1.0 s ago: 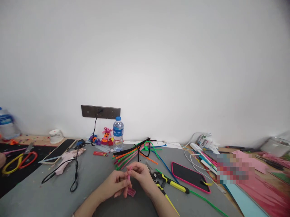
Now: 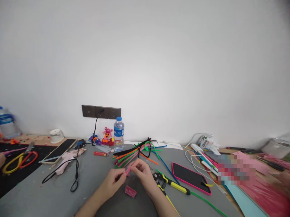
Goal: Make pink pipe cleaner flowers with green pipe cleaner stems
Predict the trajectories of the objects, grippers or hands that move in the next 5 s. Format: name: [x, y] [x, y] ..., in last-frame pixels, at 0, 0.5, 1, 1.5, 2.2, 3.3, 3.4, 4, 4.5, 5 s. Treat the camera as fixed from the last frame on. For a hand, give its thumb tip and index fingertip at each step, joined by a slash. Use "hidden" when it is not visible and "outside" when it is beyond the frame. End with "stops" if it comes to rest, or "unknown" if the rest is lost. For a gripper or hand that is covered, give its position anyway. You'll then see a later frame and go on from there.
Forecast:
left hand: [129, 173]/[121, 184] [128, 171]/[129, 171] [128, 178]/[130, 170] [126, 169]/[127, 171] [126, 171]/[127, 172] [124, 164]/[125, 167] [124, 164]/[125, 167] [125, 170]/[127, 170] [126, 170]/[126, 172] [126, 171]/[128, 168]

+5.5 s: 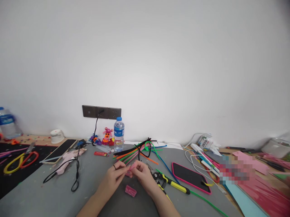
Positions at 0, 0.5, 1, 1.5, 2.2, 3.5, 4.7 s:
narrow folded pink pipe cleaner: [129, 172] [128, 172] [128, 171] [128, 168] [129, 167] [127, 180] [128, 177]
left hand: [125, 171]/[133, 166] [124, 170]/[131, 169] [124, 169]/[129, 171] [124, 167]/[127, 169] [126, 170]/[128, 172] [129, 173]/[131, 184] [128, 170]/[128, 178]
right hand: [131, 168]/[134, 171] [131, 169]/[132, 169] [131, 168]/[131, 168] [131, 166]/[132, 165] [132, 166]/[132, 164] [130, 174]/[131, 176] [128, 172]/[127, 176]

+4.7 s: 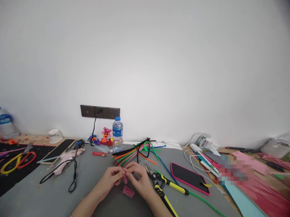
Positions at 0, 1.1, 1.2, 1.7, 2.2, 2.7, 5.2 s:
narrow folded pink pipe cleaner: [126, 177] [127, 179] [126, 179] [125, 171] [126, 169] [126, 170] [130, 169]
pink hot glue gun: [65, 160] [65, 160] [65, 160] [65, 160] [65, 160] [65, 160] [70, 155]
left hand: [126, 171]/[126, 179] [128, 181]/[128, 185] [128, 181]/[126, 186] [127, 172]/[124, 172] [127, 171]/[126, 168] [124, 169]/[126, 169] [5, 158]/[8, 169]
right hand: [126, 172]/[125, 177] [129, 171]/[129, 174] [129, 171]/[128, 174] [130, 166]/[130, 170] [130, 165]/[131, 169] [129, 170]/[128, 170] [53, 168]/[52, 165]

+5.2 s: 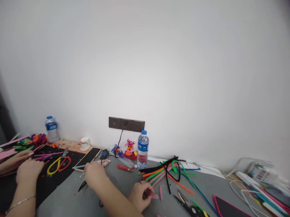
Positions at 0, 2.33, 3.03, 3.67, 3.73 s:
pink hot glue gun: [100, 164] [173, 181] [184, 201] [176, 211] [174, 209]
left hand: [58, 160]/[57, 170] outside/[165, 214] [150, 187]/[151, 183] stops
right hand: [86, 175]/[85, 172] [174, 198]/[168, 209] outside/[173, 213] outside outside

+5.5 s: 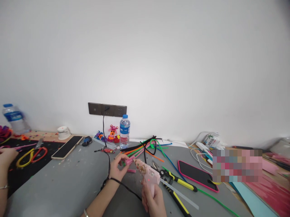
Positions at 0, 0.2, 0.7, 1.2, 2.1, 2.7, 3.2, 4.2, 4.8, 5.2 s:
narrow folded pink pipe cleaner: [139, 165] [139, 165] [139, 165] [139, 165] [139, 165] [139, 165] [139, 165] [139, 165] [137, 166] [140, 155]
wide folded pink pipe cleaner piece: [130, 160] [130, 160] [130, 160] [130, 160] [130, 160] [130, 160] [133, 166] [127, 157] [127, 157] [129, 159]
pink hot glue gun: [149, 174] [151, 172] [146, 176] [145, 176] [149, 175] [154, 169] [77, 160] [72, 172] stops
left hand: [129, 162]/[129, 162] [128, 162]/[129, 161] [129, 163]/[129, 161] [128, 163]/[129, 161] [128, 162]/[129, 161] [129, 162]/[129, 161] [132, 171]/[132, 167] [128, 158]/[126, 156] [128, 159]/[127, 157] [130, 160]/[129, 158]
right hand: [144, 182]/[143, 193] [145, 180]/[145, 191] [143, 186]/[140, 188] [142, 185]/[140, 190] [143, 183]/[145, 198] [153, 177]/[147, 183] [84, 177]/[86, 161] outside [139, 163]/[138, 166] [140, 155]/[141, 160]

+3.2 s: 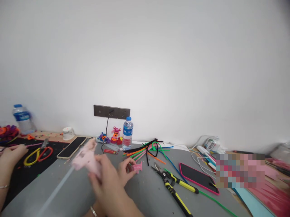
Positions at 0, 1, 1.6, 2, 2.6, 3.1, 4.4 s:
narrow folded pink pipe cleaner: [142, 165] [142, 165] [140, 167] [144, 156] [140, 158] [138, 160] [138, 161]
wide folded pink pipe cleaner piece: [137, 167] [130, 157] [131, 158] [133, 160] [134, 161] stops
pink hot glue gun: [86, 158] [78, 170] stops
left hand: [135, 171]/[135, 167] [132, 159]/[130, 157] [132, 160]/[131, 158] [133, 161]/[132, 159] [136, 162]/[135, 159] [135, 163]/[132, 162] [135, 163]/[133, 161]
right hand: [92, 174]/[94, 159] outside [141, 165]/[141, 167] [144, 156]/[144, 161] [139, 160]/[140, 163] [138, 161]/[139, 165] [138, 162]/[137, 163]

